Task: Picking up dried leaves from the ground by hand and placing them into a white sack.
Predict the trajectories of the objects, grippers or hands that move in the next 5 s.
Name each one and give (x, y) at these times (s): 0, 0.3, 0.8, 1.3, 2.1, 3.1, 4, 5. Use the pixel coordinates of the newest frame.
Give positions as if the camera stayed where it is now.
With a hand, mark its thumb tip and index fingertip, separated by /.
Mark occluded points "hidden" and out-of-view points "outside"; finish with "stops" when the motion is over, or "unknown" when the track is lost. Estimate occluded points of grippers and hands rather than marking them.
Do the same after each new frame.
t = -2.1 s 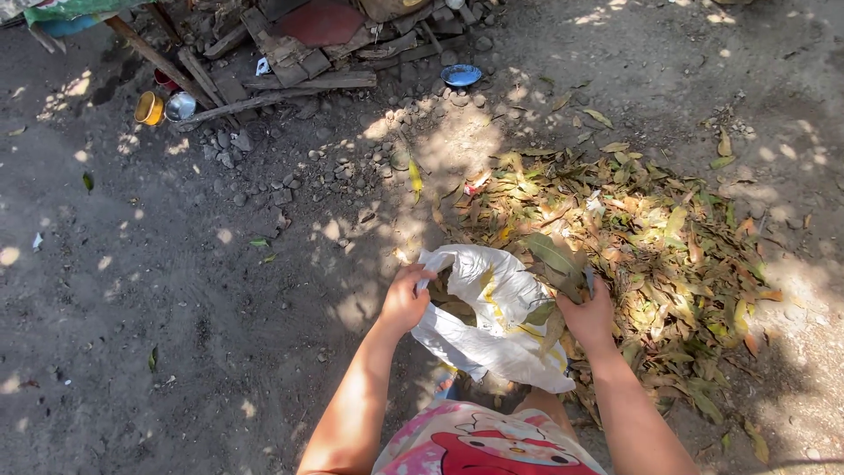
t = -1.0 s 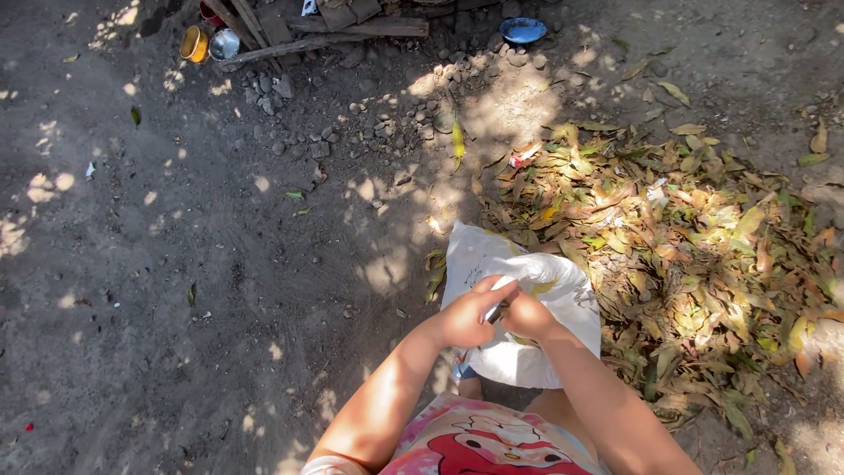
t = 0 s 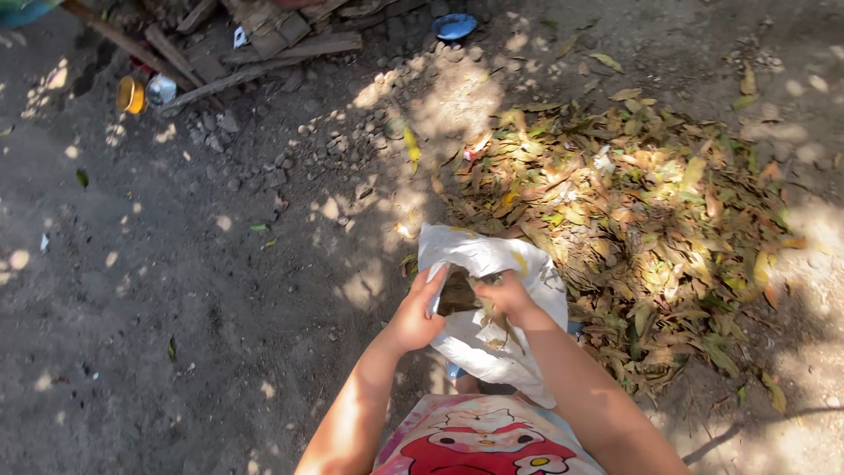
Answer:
white sack with yellow print: (492, 303) (497, 301) (482, 305) (478, 302) (472, 282) (465, 261) (467, 287) (448, 308)
left hand: (436, 318)/(446, 267) (425, 304)/(429, 255) (413, 291)/(410, 247) (395, 275)/(395, 246) (391, 263)/(376, 233) (350, 240)/(327, 209) (430, 310)/(425, 276) (398, 234)/(402, 238)
right hand: (475, 285)/(493, 267) (474, 302)/(492, 275) (520, 366)/(532, 335) (538, 387)/(552, 350) (556, 356)/(567, 343) (625, 197)/(629, 196) (593, 249)/(599, 246) (490, 317)/(515, 294)

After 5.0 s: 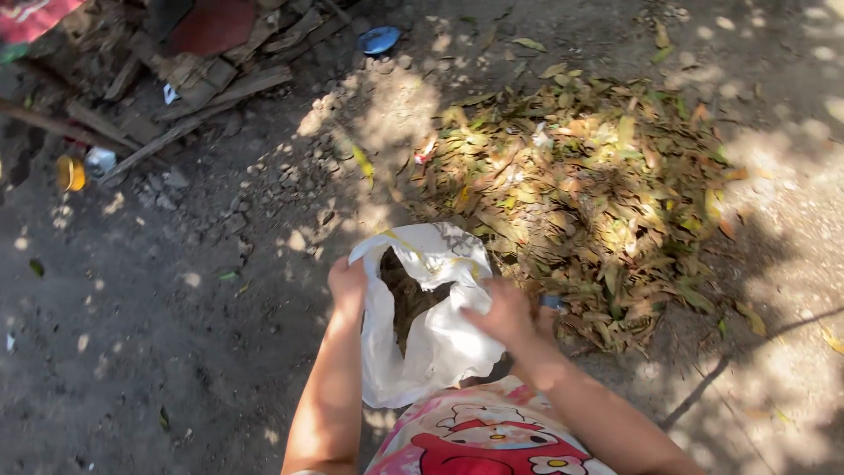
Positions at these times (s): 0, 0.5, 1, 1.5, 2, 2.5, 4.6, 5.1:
white sack with yellow print: (422, 310) (427, 294) (459, 250) (476, 265) (478, 275) (484, 269) hidden hidden
left hand: (358, 250)/(364, 254) (327, 241)/(333, 233) (338, 228)/(343, 221) (388, 273)/(382, 260) (399, 294)/(401, 289) (389, 276)/(389, 240) unknown
right hand: (462, 309)/(481, 281) (554, 285)/(555, 277) (572, 147)/(574, 144) (555, 193)/(560, 192) (526, 251)/(535, 228) (535, 271)/(553, 238) (592, 254)/(601, 247) (604, 261)/(613, 255)

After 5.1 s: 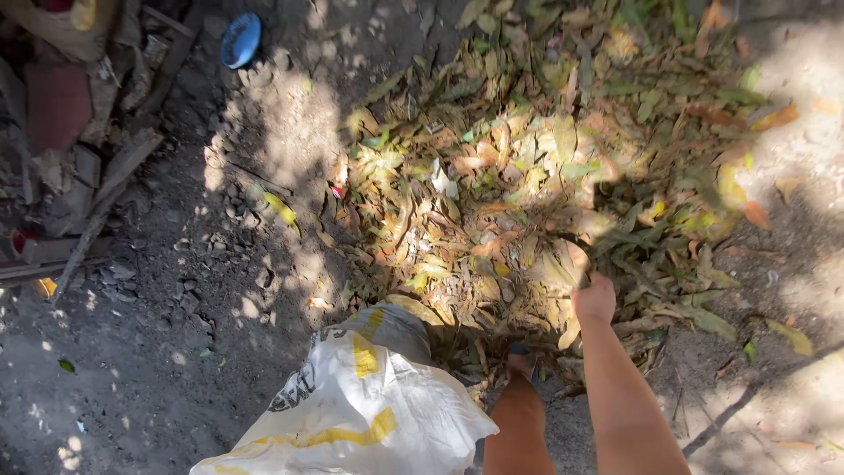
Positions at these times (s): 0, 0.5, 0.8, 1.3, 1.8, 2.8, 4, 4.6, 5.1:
white sack with yellow print: hidden hidden (359, 445) (366, 443) (362, 452) outside outside (311, 467) outside
handful of long dried leaves: (570, 270) (559, 292) (553, 297) (541, 257) (517, 277) (345, 461) (342, 441) hidden hidden
right hand: (578, 289)/(595, 271) (585, 307)/(609, 282) (586, 301)/(598, 288) (576, 271)/(599, 242) (548, 286)/(559, 270) (371, 463)/(360, 429) (324, 439)/(341, 397) (349, 436)/(364, 398) (438, 455)/(443, 424)

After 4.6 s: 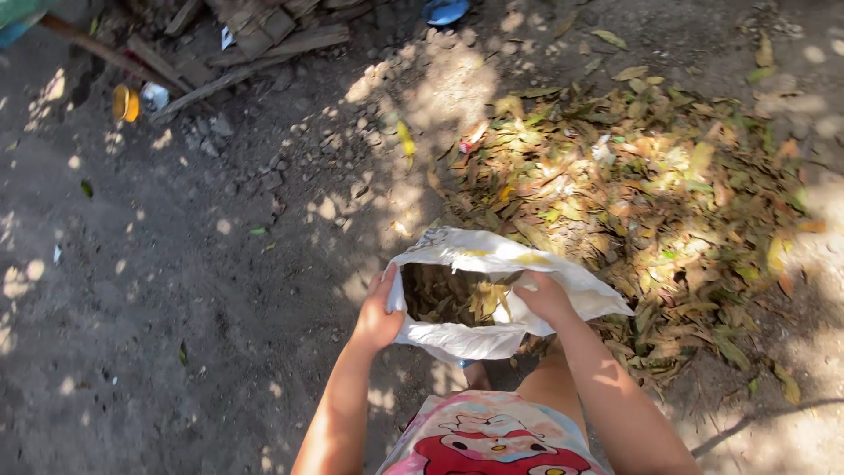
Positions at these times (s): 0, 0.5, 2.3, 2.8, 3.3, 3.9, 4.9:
white sack with yellow print: (488, 290) (480, 300) hidden hidden hidden (471, 335) (471, 332)
large handful of dried leaves: hidden hidden (650, 270) (653, 268) (718, 259) (770, 250) (695, 202)
right hand: (512, 288)/(526, 269) (610, 310)/(611, 295) (630, 286)/(649, 278) (643, 282)/(665, 278) (704, 274)/(736, 264) (738, 272)/(785, 271) (681, 230)/(766, 217)

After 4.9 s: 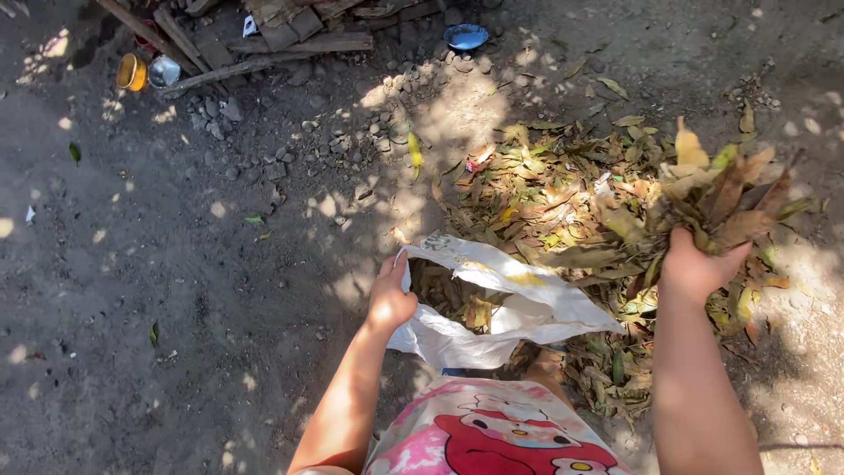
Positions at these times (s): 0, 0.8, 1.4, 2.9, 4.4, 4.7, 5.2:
white sack with yellow print: (485, 301) (474, 300) (489, 293) (486, 296) (485, 281) (492, 282) (492, 286)
large handful of dried leaves: (696, 205) (522, 246) (463, 306) hidden hidden hidden hidden
left hand: (405, 293)/(402, 250) (417, 289)/(413, 244) (413, 283)/(403, 238) (396, 310)/(391, 264) (402, 296)/(391, 254) (411, 292)/(399, 252) (397, 319)/(416, 277)
right hand: (683, 226)/(752, 222) (514, 268)/(534, 246) (490, 337)/(490, 312) (522, 327)/(515, 313) (496, 308)/(493, 307) (487, 312)/(482, 311) (487, 311)/(488, 298)

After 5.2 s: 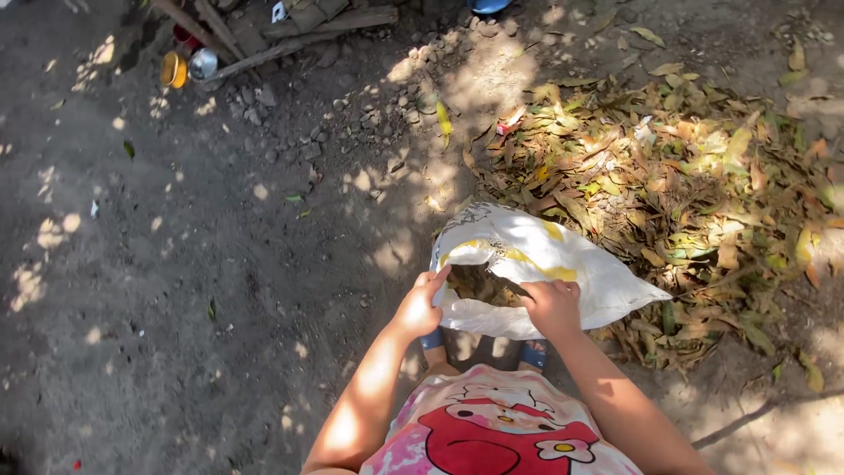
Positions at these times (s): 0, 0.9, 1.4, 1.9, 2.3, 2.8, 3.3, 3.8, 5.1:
white sack with yellow print: (527, 270) (517, 308) (530, 317) (611, 402) (608, 417) (585, 354) (574, 329) (598, 358) (602, 391)
left hand: (433, 309)/(449, 266) (417, 308)/(442, 280) (449, 301)/(478, 262) (511, 318)/(576, 283) (594, 292)/(662, 283) (578, 278)/(611, 228) (514, 294)/(512, 296) (494, 310)/(493, 303) (520, 292)/(535, 304)
right hand: (524, 298)/(524, 284) (558, 353)/(566, 357) (607, 381)/(603, 382) outside outside (511, 397)/(503, 400) (491, 368)/(481, 372) (565, 348)/(589, 338) outside

